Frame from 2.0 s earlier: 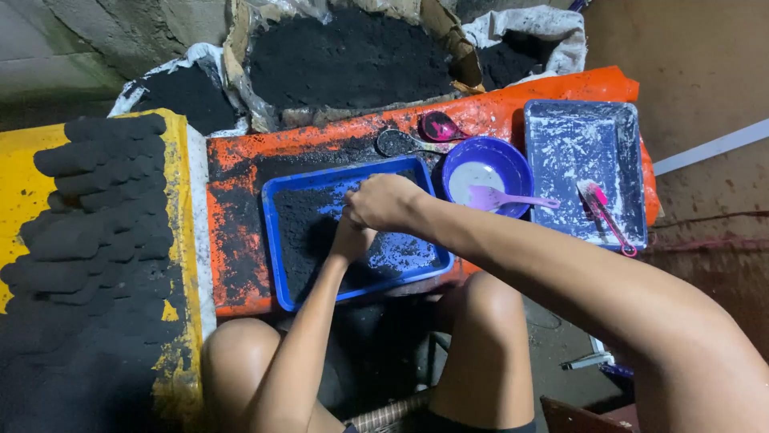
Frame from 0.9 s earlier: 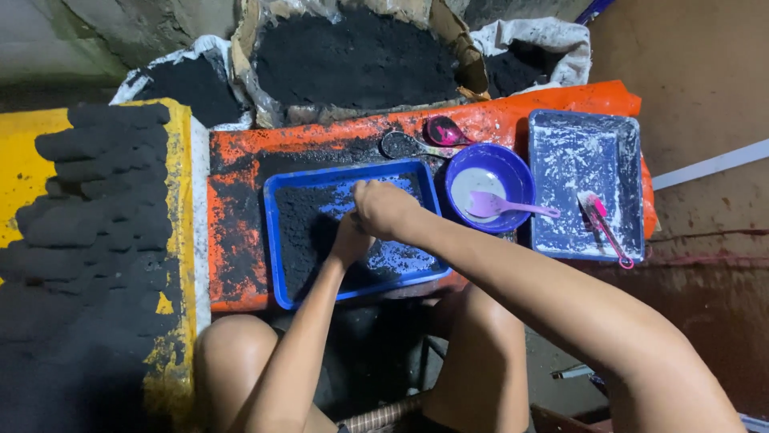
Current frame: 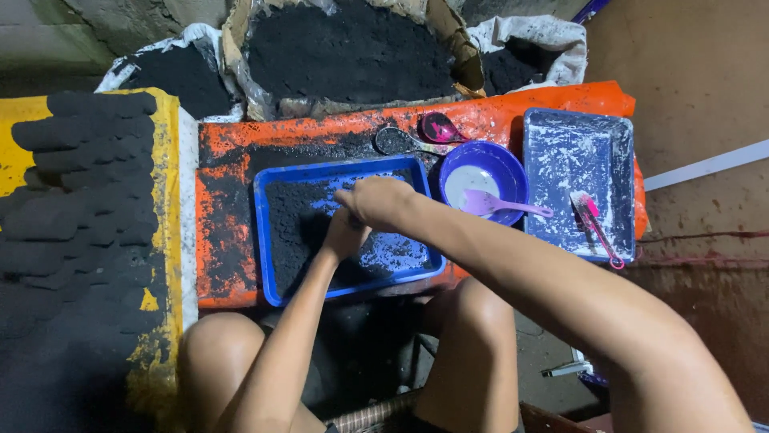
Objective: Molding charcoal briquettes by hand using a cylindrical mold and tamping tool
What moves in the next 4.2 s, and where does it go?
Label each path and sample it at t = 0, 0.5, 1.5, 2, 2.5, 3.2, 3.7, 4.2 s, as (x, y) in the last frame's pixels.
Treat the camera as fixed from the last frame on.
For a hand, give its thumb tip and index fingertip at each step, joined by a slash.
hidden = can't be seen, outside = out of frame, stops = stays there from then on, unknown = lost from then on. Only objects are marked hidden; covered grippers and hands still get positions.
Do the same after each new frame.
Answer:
right hand: (360, 214)/(350, 200) (346, 210)/(352, 210) (353, 216)/(356, 196) (355, 206)/(348, 201) (356, 213)/(346, 214) (366, 210)/(364, 208) (364, 201)/(370, 192) (349, 221)/(366, 217)

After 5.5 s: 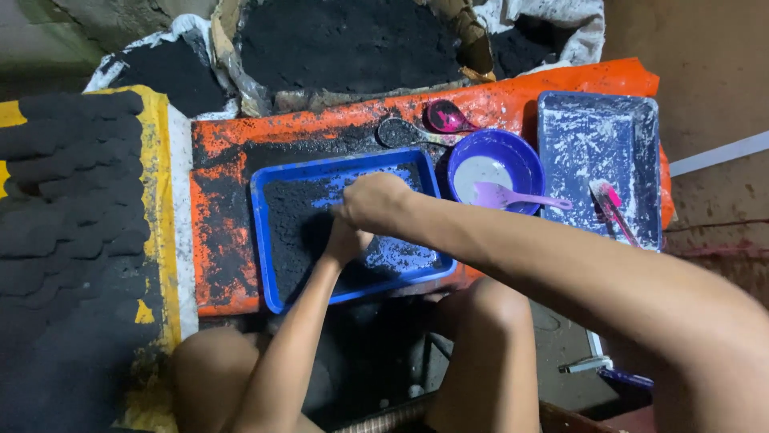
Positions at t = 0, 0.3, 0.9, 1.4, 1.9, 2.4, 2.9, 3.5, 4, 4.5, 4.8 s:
left hand: (368, 224)/(367, 226) (368, 225)/(367, 226) (367, 225)/(367, 225) (368, 223)/(369, 222) (368, 223)/(368, 222) (370, 224)/(370, 220) (373, 223)/(374, 219) (363, 208)/(365, 208) (337, 220)/(340, 216) (328, 242)/(330, 236) (332, 244)/(333, 238)
right hand: (361, 216)/(365, 222) (357, 210)/(363, 218) (363, 207)/(366, 213) (347, 216)/(353, 206) (362, 217)/(370, 223) (349, 207)/(355, 209) (345, 213)/(364, 221) (370, 203)/(374, 212) (361, 204)/(366, 209) (354, 211)/(359, 221) (360, 206)/(362, 216)

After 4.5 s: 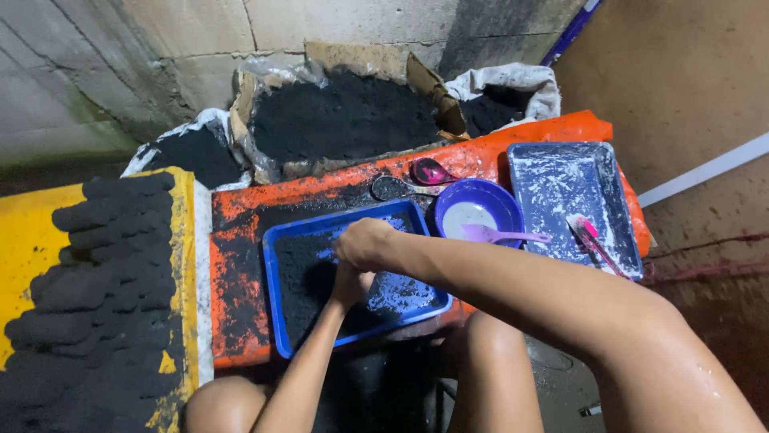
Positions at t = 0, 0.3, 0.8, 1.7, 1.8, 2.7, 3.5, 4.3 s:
left hand: (332, 286)/(333, 281) (335, 288)/(336, 282) (366, 262)/(367, 253) (352, 245)/(360, 241) (353, 246)/(360, 242) (355, 239)/(359, 249) stops
right hand: (351, 254)/(357, 263) (357, 249)/(359, 258) (353, 259)/(354, 253) (406, 268)/(403, 242) (402, 268)/(402, 248) (400, 256)/(401, 247) stops

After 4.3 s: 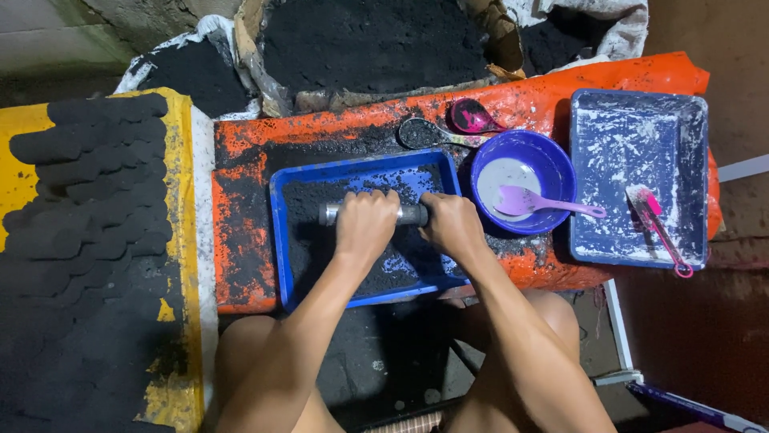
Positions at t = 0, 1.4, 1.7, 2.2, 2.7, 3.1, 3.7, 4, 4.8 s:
metal cylindrical mold: (365, 214) (372, 217) (373, 217) (380, 220) (365, 220) (375, 211) (394, 184) (402, 188) (395, 208)
dark tamping rod: (421, 215) (415, 219) (416, 220) (419, 227) (405, 227) (409, 229) (414, 223) (416, 220) (408, 237)
black cylindrical charcoal briquette: hidden (322, 216) (325, 216) (331, 210) (315, 211) (332, 193) (377, 148) (382, 143) (382, 174)
left hand: (382, 199)/(385, 209) (389, 206)/(391, 216) (389, 204)/(394, 217) (396, 212)/(398, 224) (382, 212)/(385, 229) (393, 212)/(391, 225) (426, 216)/(428, 209) (408, 196)/(377, 171) (422, 188)/(413, 207)
right hand: (423, 222)/(427, 214) (414, 227)/(417, 218) (413, 230)/(417, 219) (410, 238)/(416, 243) (398, 235)/(407, 223) (403, 239)/(409, 240) (396, 240)/(398, 221) (395, 233)/(408, 238) (381, 240)/(400, 247)

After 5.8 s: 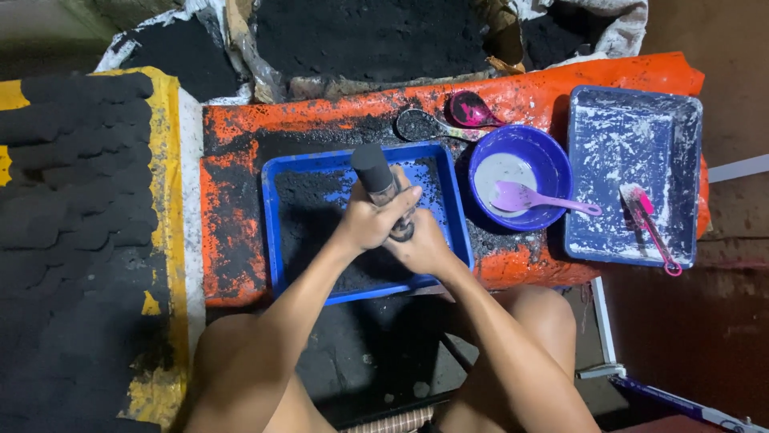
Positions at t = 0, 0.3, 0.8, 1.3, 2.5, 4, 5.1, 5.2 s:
dark tamping rod: (402, 230) (400, 230) (397, 236) (392, 241) (396, 236) (387, 229) (397, 233) (401, 230)
black cylindrical charcoal briquette: (371, 167) (366, 171) (367, 173) (370, 173) (376, 180) (348, 169) (372, 181) (380, 175)
left hand: (420, 185)/(408, 208) (420, 186)/(405, 215) (418, 198)/(401, 217) (419, 211)/(400, 222) (422, 203)/(408, 216) (402, 175)/(390, 201) (388, 217)/(372, 162) (382, 212)/(367, 161)
right hand: (378, 232)/(394, 239) (372, 235)/(386, 233) (370, 231)/(387, 236) (364, 243)/(368, 230) (366, 233)/(375, 223) (377, 232)/(385, 217) (374, 248)/(380, 239) (373, 245)/(384, 238)

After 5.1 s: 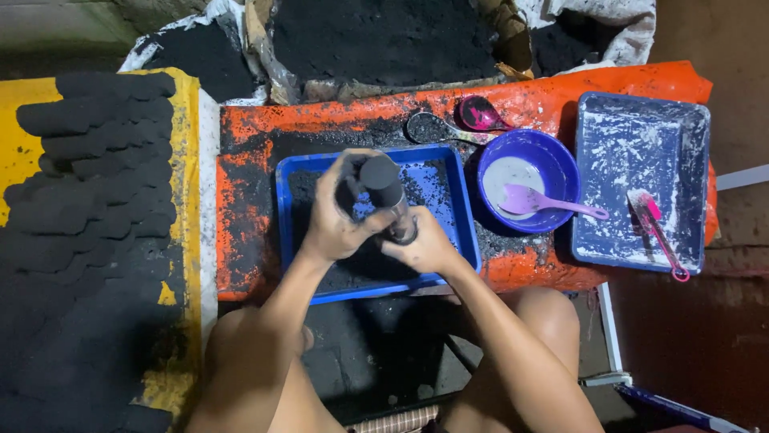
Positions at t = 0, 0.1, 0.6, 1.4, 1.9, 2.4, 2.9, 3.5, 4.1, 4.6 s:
metal cylindrical mold: (395, 212) (401, 210) (411, 189) (403, 195) (403, 195) (403, 197) (402, 195) (385, 217) (379, 211) (366, 204)
dark tamping rod: (404, 232) (408, 229) (436, 203) (433, 203) (433, 204) (436, 203) (438, 201) (423, 218) hidden hidden
black cylindrical charcoal briquette: (381, 180) (389, 175) (368, 166) (354, 182) (353, 186) (353, 187) (339, 180) (357, 183) (400, 195) (421, 197)
left hand: (398, 211)/(383, 159) (392, 206)/(379, 159) (377, 198)/(359, 144) (367, 202)/(362, 169) (366, 203)/(363, 175) (365, 203)/(361, 178) (352, 197)/(345, 172) (362, 200)/(346, 157) (381, 204)/(382, 178) (386, 202)/(406, 177)
right hand: (381, 246)/(387, 238) (380, 243)/(391, 236) (417, 217)/(427, 212) (417, 219)/(423, 210) (419, 220)/(422, 208) (423, 219)/(424, 207) (426, 216)/(425, 197) (421, 226)/(423, 194) (386, 203)/(415, 176) (400, 195)/(423, 175)

